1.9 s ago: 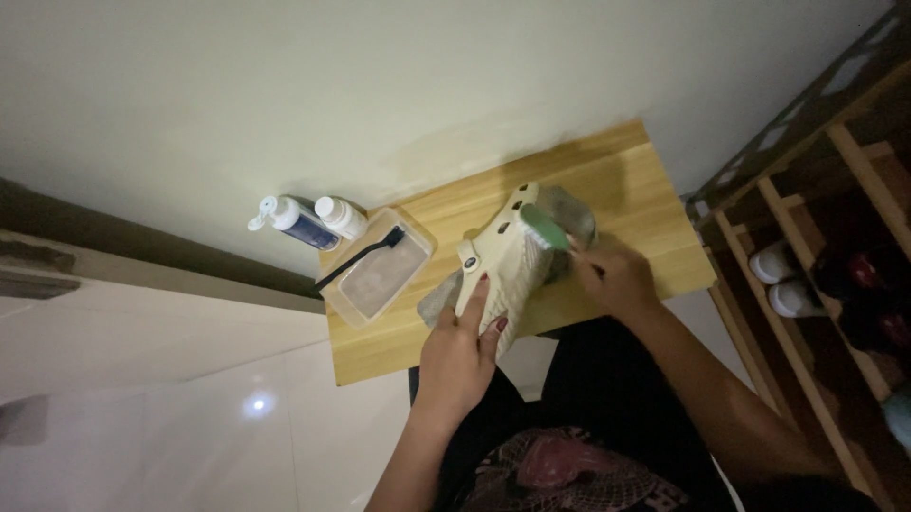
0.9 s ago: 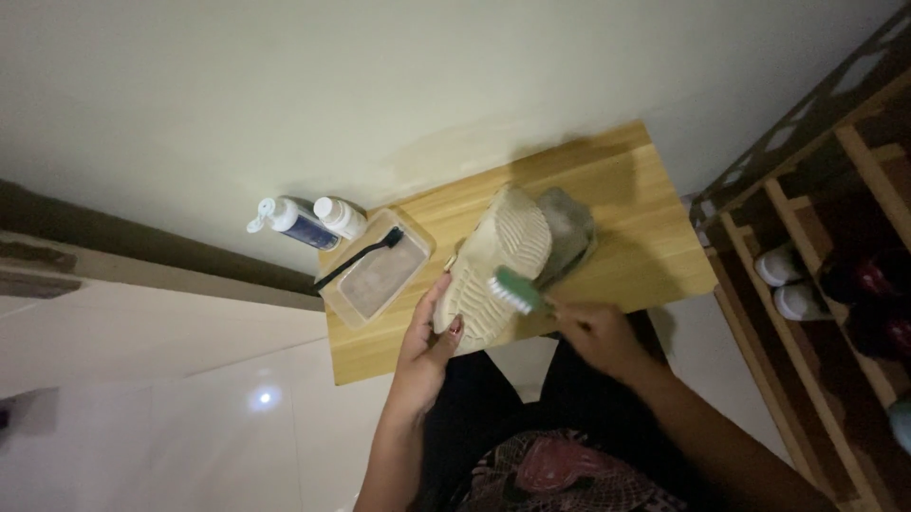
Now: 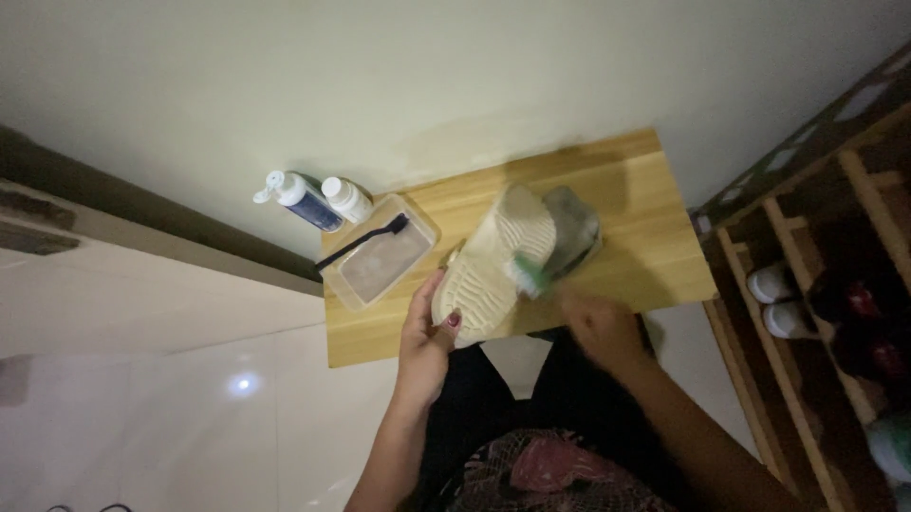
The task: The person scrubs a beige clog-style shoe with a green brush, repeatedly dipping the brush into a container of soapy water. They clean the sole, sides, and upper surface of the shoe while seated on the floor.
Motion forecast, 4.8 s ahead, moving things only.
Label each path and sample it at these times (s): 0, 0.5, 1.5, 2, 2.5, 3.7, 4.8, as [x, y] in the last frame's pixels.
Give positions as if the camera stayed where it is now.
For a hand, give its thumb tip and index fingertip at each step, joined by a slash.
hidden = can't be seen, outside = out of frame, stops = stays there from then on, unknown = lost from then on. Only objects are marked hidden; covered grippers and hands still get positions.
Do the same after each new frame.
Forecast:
green scrub brush: [531, 276] [509, 301] [532, 279] [524, 272] [516, 271] [510, 311] [518, 279]
left hand: [450, 312]/[434, 273] [449, 315]/[432, 275] [459, 321]/[442, 277] [464, 325]/[430, 277] [472, 328]/[423, 275] [456, 319]/[419, 276] [469, 336]/[451, 290]
right hand: [568, 307]/[581, 321] [539, 328]/[552, 347] [561, 309]/[579, 333] [552, 301]/[563, 320] [552, 298]/[550, 302] [539, 333]/[557, 357] [550, 303]/[543, 289]

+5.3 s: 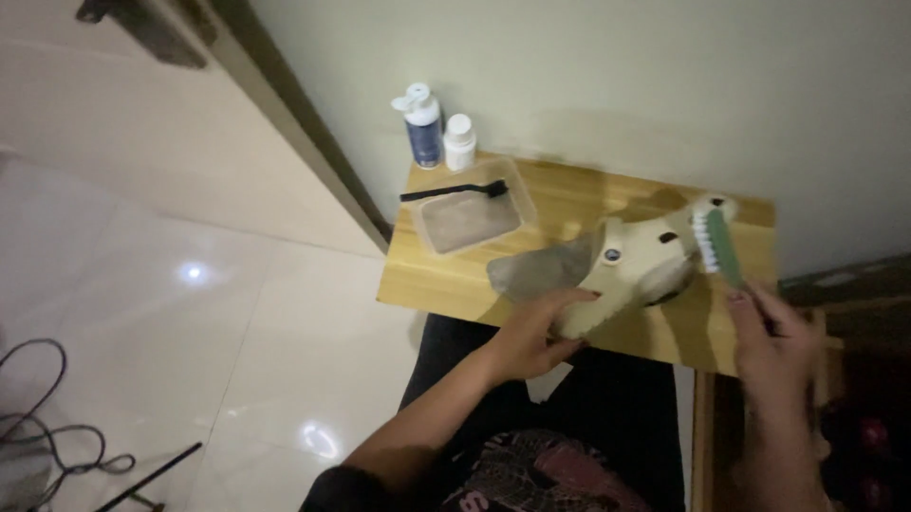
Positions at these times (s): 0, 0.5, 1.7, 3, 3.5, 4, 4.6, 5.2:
beige clog shoe: [641, 266] [626, 264] [622, 258] [623, 273] [628, 267] [617, 270] [618, 278] [607, 274]
green scrub brush: [717, 245] [484, 221] [444, 218] [553, 221] [627, 291] [632, 314] [632, 282] [590, 282]
left hand: [581, 341]/[595, 297] [565, 350]/[559, 278] [555, 347]/[562, 284] [568, 332]/[567, 304] [581, 289]/[586, 264] [553, 288]/[554, 274] [554, 311]/[557, 296] [534, 307]/[539, 293]
right hand: [736, 297]/[745, 279] [520, 229]/[518, 225] [480, 208]/[468, 211] [600, 243]/[586, 225] [657, 332]/[656, 308] [659, 356]/[655, 340] [660, 326]/[658, 311] [618, 324]/[632, 342]

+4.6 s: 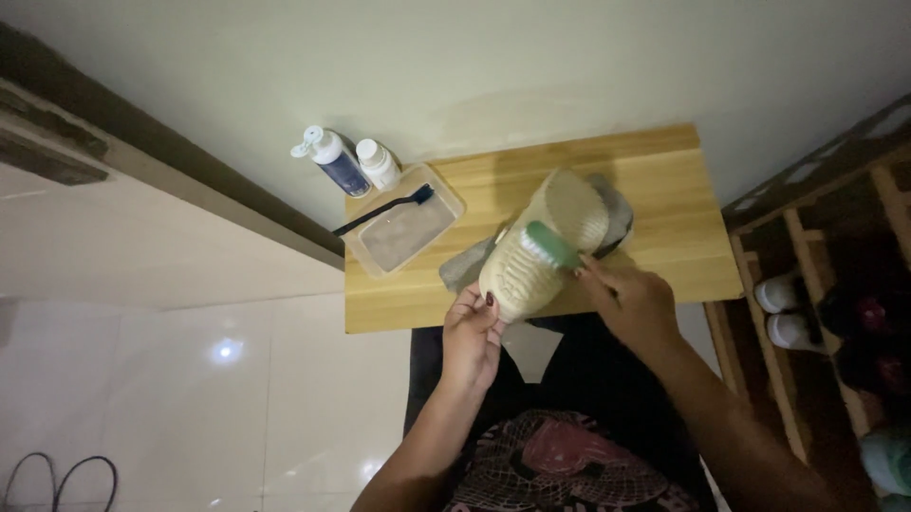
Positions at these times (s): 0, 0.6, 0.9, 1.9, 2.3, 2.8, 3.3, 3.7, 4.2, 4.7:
green scrub brush: [549, 246] [509, 258] [513, 255] [522, 269] [554, 241] [564, 245] [541, 276] [546, 272] [552, 271] [568, 263]
left hand: [493, 295]/[495, 279] [479, 296]/[483, 281] [478, 295]/[484, 283] [474, 291]/[478, 275] [474, 294]/[476, 275] [473, 289]/[478, 273] [482, 289]/[482, 274] [531, 321]/[503, 282] [540, 312]/[510, 267] [536, 322]/[516, 278]
right hand: [585, 280]/[583, 265] [544, 290]/[566, 303] [548, 283]/[572, 306] [551, 306]/[571, 319] [580, 274]/[590, 284] [592, 279]/[595, 282] [564, 306]/[580, 315] [577, 304]/[593, 322] [576, 298]/[598, 324] [602, 303]/[619, 316]

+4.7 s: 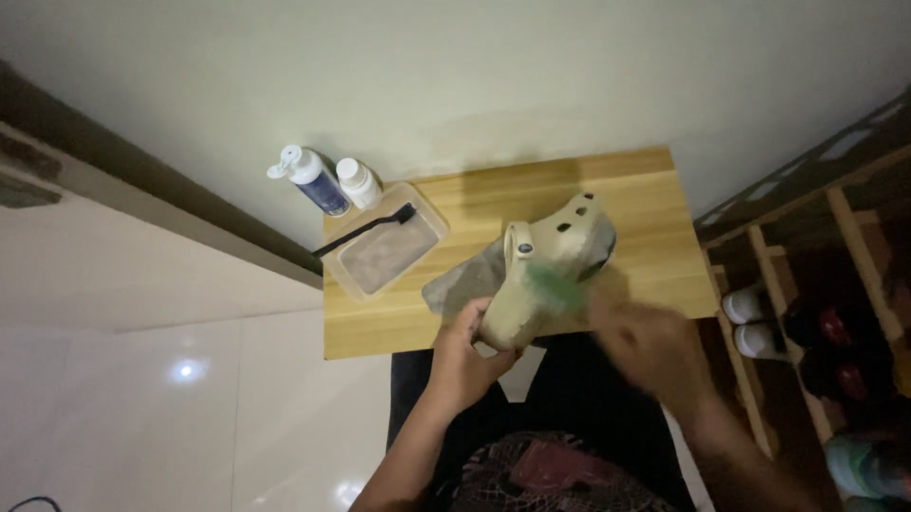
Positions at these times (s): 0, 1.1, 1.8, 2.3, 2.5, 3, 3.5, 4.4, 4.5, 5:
beige clog shoe: [538, 270] [550, 276] [553, 276] [558, 277] [556, 276] [531, 253] [563, 243] [568, 250] [572, 249] [560, 247]
green scrub brush: [555, 287] [579, 283] [633, 238] [622, 250] [607, 264] [632, 259] [632, 231] [629, 245] [646, 224] [635, 239]
left hand: [526, 348]/[504, 303] [502, 358]/[508, 320] [501, 350]/[503, 314] [496, 353]/[519, 316] [499, 351]/[514, 317] [504, 326]/[505, 283] [602, 291]/[580, 229] [621, 290]/[602, 222] [619, 290]/[603, 219] [602, 287]/[581, 222]
right hand: [590, 327]/[607, 340] [610, 315]/[626, 338] [663, 276]/[658, 275] [653, 278]/[653, 317] [640, 303]/[635, 284] [672, 306]/[669, 275] [678, 280]/[671, 262] [674, 296]/[679, 309] [688, 278]/[681, 266] [667, 292]/[660, 278]

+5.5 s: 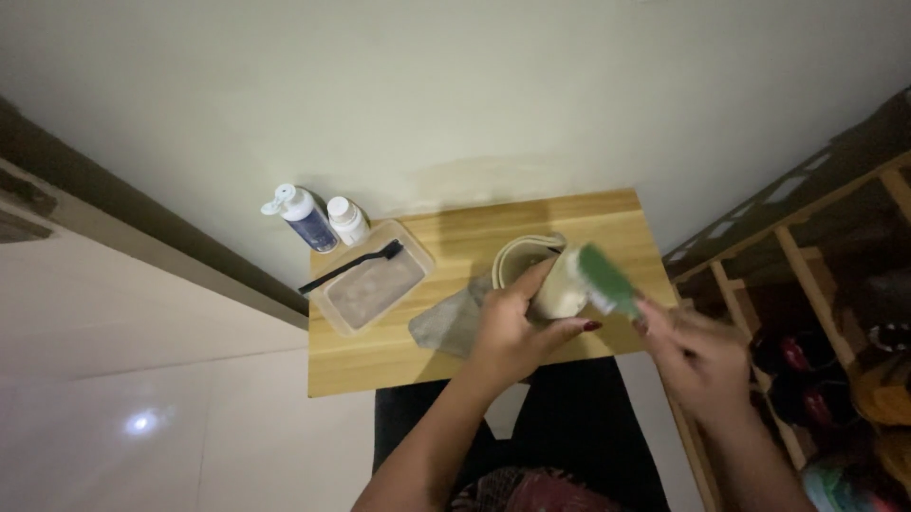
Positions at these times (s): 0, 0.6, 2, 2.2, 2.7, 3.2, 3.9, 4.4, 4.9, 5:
beige clog shoe: [547, 279] [545, 283] [527, 313] [524, 314] [521, 317] [513, 312] [527, 314] [521, 311] stops
green scrub brush: [605, 280] [585, 268] [534, 349] [543, 310] [552, 294] [545, 292] [554, 298] [561, 293] [558, 296] [572, 292]
left hand: [594, 323]/[572, 256] [586, 342]/[562, 258] [509, 371]/[506, 340] [503, 369]/[504, 345] [496, 365]/[508, 347] [481, 369]/[484, 344] [494, 370]/[502, 352] [485, 371]/[492, 349] [484, 373]/[490, 353] [488, 374]/[495, 360]
right hand: [646, 329]/[639, 304] [630, 308]/[618, 292] [578, 383]/[567, 358] [579, 341]/[594, 373] [583, 321]/[592, 344] [575, 321]/[579, 349] [585, 330]/[578, 352] [589, 333]/[581, 340] [588, 332]/[580, 332] [601, 322]/[592, 310]

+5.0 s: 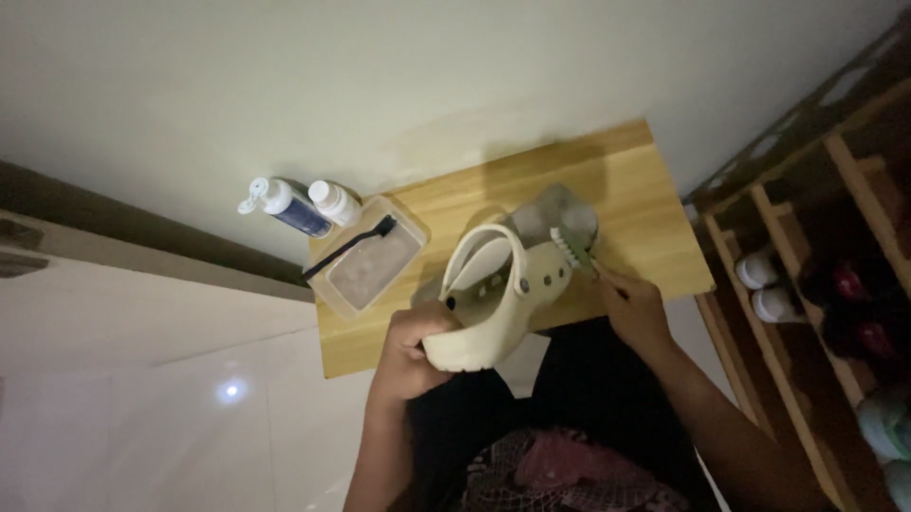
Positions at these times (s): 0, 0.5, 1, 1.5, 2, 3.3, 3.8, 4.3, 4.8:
beige clog shoe: [494, 297] [498, 308] [490, 301] [488, 307] [486, 305] [480, 285] [480, 306] [498, 322] [531, 269]
green scrub brush: [572, 250] [572, 257] [558, 257] [562, 265] [558, 265] [549, 269] [543, 254] [534, 297] [608, 237]
left hand: [466, 358]/[466, 346] [458, 365]/[465, 366] [429, 335]/[451, 329] [435, 337]/[440, 348] [432, 339]/[445, 341] [445, 334]/[446, 319] [446, 348]/[441, 354] [473, 361]/[468, 375] [504, 340]/[487, 346]
right hand: [605, 280]/[596, 268] [604, 273]/[596, 284] [591, 271]/[577, 264] [595, 289]/[584, 283] [593, 295]/[579, 277] [579, 304]/[567, 278] [580, 294]/[571, 273] [574, 334]/[577, 342] [632, 279]/[627, 248]

